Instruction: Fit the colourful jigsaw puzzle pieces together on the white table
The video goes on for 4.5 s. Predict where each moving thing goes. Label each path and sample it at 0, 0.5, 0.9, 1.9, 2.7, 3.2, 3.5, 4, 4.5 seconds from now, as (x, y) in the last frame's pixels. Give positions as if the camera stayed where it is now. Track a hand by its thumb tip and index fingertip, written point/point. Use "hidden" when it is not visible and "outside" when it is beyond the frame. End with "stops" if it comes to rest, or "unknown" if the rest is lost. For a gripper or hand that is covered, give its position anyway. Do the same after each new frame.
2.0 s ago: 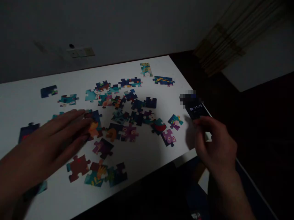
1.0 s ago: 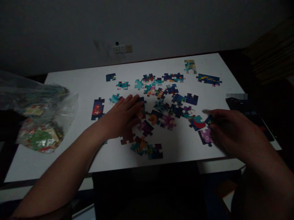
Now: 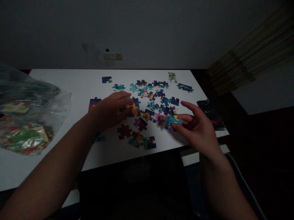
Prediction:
green and purple jigsaw piece: (174, 123) (165, 131) (159, 138) (149, 145) (148, 144) (160, 136) (162, 136) (167, 134) (165, 133)
left hand: (129, 109)/(134, 104) (129, 126)/(137, 120) (133, 143)/(141, 133) (134, 144)/(145, 138) (135, 144)/(141, 139) (141, 148)/(146, 142) (141, 147)/(144, 144) (144, 144)/(144, 144) (149, 141)/(148, 143)
right hand: (171, 124)/(180, 104) (149, 145)/(144, 126) (159, 141)/(156, 131) (152, 143)/(148, 141) (152, 152)/(144, 147) (163, 145)/(158, 129) (166, 141)/(163, 128) (175, 139)/(171, 131) (171, 140)/(168, 134)

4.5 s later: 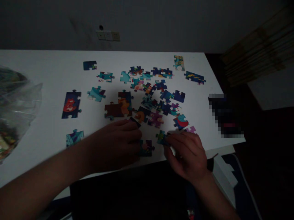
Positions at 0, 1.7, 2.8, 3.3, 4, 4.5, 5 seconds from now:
teal and white jigsaw piece: (175, 110) (179, 118) (173, 95) (153, 88) (121, 76) (123, 81) (114, 82)
purple, white and teal jigsaw piece: (106, 77) (106, 77) (106, 77) (101, 76) (108, 79) (116, 92) (115, 92)
left hand: (140, 151)/(140, 152) (122, 139)/(115, 150) (102, 137)/(87, 154) (92, 81)/(87, 74) (93, 79)/(96, 71) (110, 95)/(114, 87) (117, 96)/(116, 94)
right hand: (169, 148)/(166, 142) (182, 125)/(183, 112) (173, 99)/(166, 95) (106, 69)/(105, 69) (106, 67)/(118, 59) (113, 73)/(127, 68) (104, 78)/(125, 81)

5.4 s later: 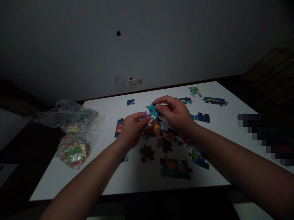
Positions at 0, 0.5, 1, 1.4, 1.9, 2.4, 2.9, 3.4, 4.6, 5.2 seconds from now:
teal and white jigsaw piece: (153, 111) (153, 110) (152, 110) (152, 110) (154, 109) (160, 107) (157, 112) (155, 113) (163, 110) hidden
purple, white and teal jigsaw piece: (147, 118) (146, 118) (146, 117) (146, 117) (146, 116) (147, 115) (145, 113) (143, 113) hidden (148, 116)
left hand: (154, 117)/(153, 116) (145, 112)/(147, 113) (151, 120)/(150, 115) (151, 119)/(150, 115) (151, 118)/(150, 113) (146, 113)/(148, 111) (147, 116)/(146, 111) (147, 114)/(144, 112) (153, 124)/(153, 121) (146, 115)/(147, 112)
right hand: (154, 108)/(154, 106) (157, 106)/(151, 103) (153, 113)/(152, 104) (153, 112)/(153, 104) (154, 110)/(157, 103) (161, 105)/(160, 100) (156, 111)/(154, 106) (157, 114)/(153, 110) (165, 114)/(163, 117) (160, 111)/(149, 106)

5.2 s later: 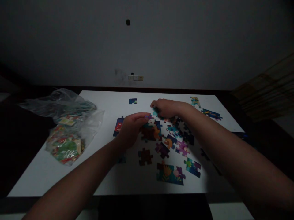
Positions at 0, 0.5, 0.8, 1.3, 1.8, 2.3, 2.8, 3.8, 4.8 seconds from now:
purple, white and teal jigsaw piece: (149, 119) (147, 116) (152, 118) (151, 118) (151, 119) (153, 118) (151, 118) (145, 118) (141, 110)
light turquoise jigsaw piece: (155, 111) (162, 109) (164, 114) (164, 115) (164, 114) (164, 114) (166, 111) (153, 108) (153, 108)
left hand: (151, 119)/(152, 116) (149, 115)/(149, 114) (150, 117)/(149, 115) (151, 117)/(151, 116) (141, 110)/(151, 115) (153, 122)/(152, 115) (152, 121)/(151, 115) (151, 122)/(146, 118) (145, 110)/(141, 110)
right hand: (162, 115)/(151, 108) (162, 110)/(166, 111) (164, 115)/(170, 119) (165, 116)/(171, 121) (164, 116)/(170, 120) (164, 116)/(171, 120) (167, 113)/(172, 116) (165, 102)/(161, 101) (201, 110)/(192, 107)

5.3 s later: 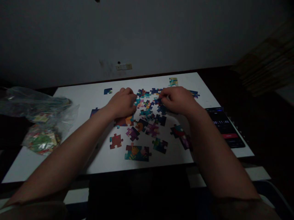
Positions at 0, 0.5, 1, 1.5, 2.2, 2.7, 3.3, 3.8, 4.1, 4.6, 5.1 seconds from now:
pink-purple jigsaw piece: (152, 130) (152, 129) (152, 129) (148, 93) (142, 100) (122, 82) (132, 94) (145, 106) (142, 111) stops
pink and teal jigsaw piece: (139, 103) (142, 102) (142, 101) (136, 102) (135, 106) (116, 93) (129, 106) (142, 114) (140, 119) stops
navy jigsaw piece with orange curve: (141, 125) (141, 125) (141, 125) (141, 125) (141, 125) (141, 125) (149, 121) (160, 118) (160, 118) (148, 117) (143, 118)
left hand: (136, 105)/(136, 99) (143, 106)/(140, 100) (142, 107)/(146, 96) (145, 106)/(142, 99) (142, 108)/(141, 102) (123, 90)/(120, 87) (135, 101)/(130, 95) (146, 109)/(141, 105) (130, 98)/(128, 100) (126, 122)/(133, 119) (121, 126)/(131, 121)
right hand: (162, 99)/(160, 100) (153, 133)/(152, 126) (154, 131)/(151, 127) (146, 92)/(151, 92) (140, 100)/(146, 99) (144, 103)/(144, 103) (150, 125)/(148, 121) (161, 125)/(158, 115) (162, 127)/(159, 117) (148, 117)/(142, 113) (146, 116)/(142, 114)

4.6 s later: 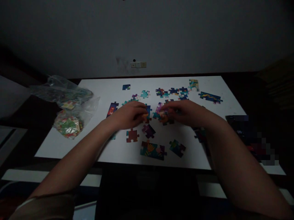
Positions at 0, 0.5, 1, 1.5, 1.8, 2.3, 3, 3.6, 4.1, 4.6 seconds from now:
navy jigsaw piece with orange curve: (166, 116) (159, 116) (159, 114) (159, 113) (158, 111) (159, 104) (161, 101) (156, 105) stops
left hand: (143, 118)/(149, 116) (138, 121)/(148, 118) (138, 122)/(145, 118) (139, 121)/(143, 118) (139, 121)/(144, 118) (138, 121)/(145, 117) (140, 120)/(145, 110) (139, 122)/(144, 114) (141, 112)/(142, 109) (163, 94)/(157, 90)
right hand: (167, 116)/(160, 112) (164, 115)/(159, 113) (163, 111)/(159, 109) (163, 109)/(160, 108) (163, 107)/(161, 106) (164, 102)/(162, 98) (166, 101)/(165, 100) (166, 100)/(160, 97) (218, 81)/(215, 79) (232, 80)/(221, 77)

